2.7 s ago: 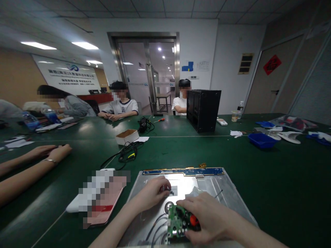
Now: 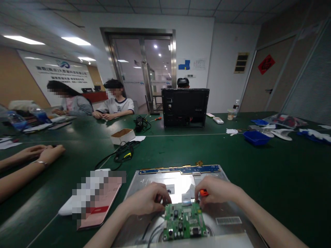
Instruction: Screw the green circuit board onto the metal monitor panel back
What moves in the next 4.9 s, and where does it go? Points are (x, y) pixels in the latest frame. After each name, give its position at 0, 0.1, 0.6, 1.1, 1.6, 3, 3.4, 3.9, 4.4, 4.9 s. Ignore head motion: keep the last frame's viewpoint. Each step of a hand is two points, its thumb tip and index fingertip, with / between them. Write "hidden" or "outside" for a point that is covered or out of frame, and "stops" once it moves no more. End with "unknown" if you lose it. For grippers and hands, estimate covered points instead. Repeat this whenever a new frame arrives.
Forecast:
orange and black screwdriver: (204, 193) (202, 194) (202, 196) (207, 181) (211, 174) (211, 172) (215, 173) (210, 179) stops
left hand: (162, 212)/(169, 210) (163, 213)/(170, 210) (165, 239)/(170, 209) (168, 242)/(171, 208) (175, 191)/(171, 201) (169, 185)/(169, 186) (170, 184)/(167, 187) (173, 196)/(172, 197) (174, 201)/(173, 199) (173, 203)/(174, 199)
right hand: (202, 206)/(196, 202) (201, 205)/(196, 202) (200, 220)/(196, 199) (202, 192)/(199, 187) (209, 157)/(202, 169) (211, 155)/(206, 166) (214, 153)/(207, 167) (208, 158)/(202, 171) stops

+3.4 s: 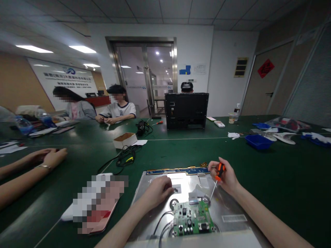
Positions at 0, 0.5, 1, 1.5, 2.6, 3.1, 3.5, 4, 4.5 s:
orange and black screwdriver: (218, 177) (213, 183) (212, 184) (212, 184) (186, 166) (184, 176) (184, 176) (184, 175) (187, 175)
left hand: (173, 188)/(169, 191) (175, 201)/(174, 202) (177, 207)/(176, 205) (176, 208)/(177, 205) (174, 209)/(176, 205) (174, 208)/(176, 204) (175, 204)/(174, 204) (177, 204)/(176, 205) (173, 207)/(176, 206)
right hand: (217, 157)/(210, 171) (211, 162)/(205, 176) (211, 163)/(205, 176) (211, 163)/(205, 176) (187, 163)/(189, 167) (185, 168)/(185, 178) (184, 169)/(186, 178) (184, 170)/(187, 167) (186, 169)/(193, 158)

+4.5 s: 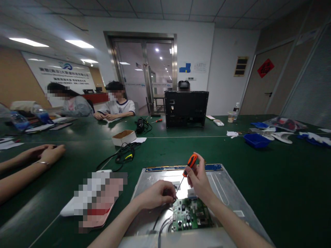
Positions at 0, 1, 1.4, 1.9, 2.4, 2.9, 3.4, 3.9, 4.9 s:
orange and black screwdriver: (187, 172) (181, 180) stops
right hand: (186, 166)/(192, 155) (179, 185)/(182, 163) (179, 186)/(180, 164) (179, 186)/(181, 165) (177, 187)/(179, 168) (178, 186)/(182, 165) (180, 186)/(182, 163) (177, 188)/(180, 164) (180, 186)/(181, 163)

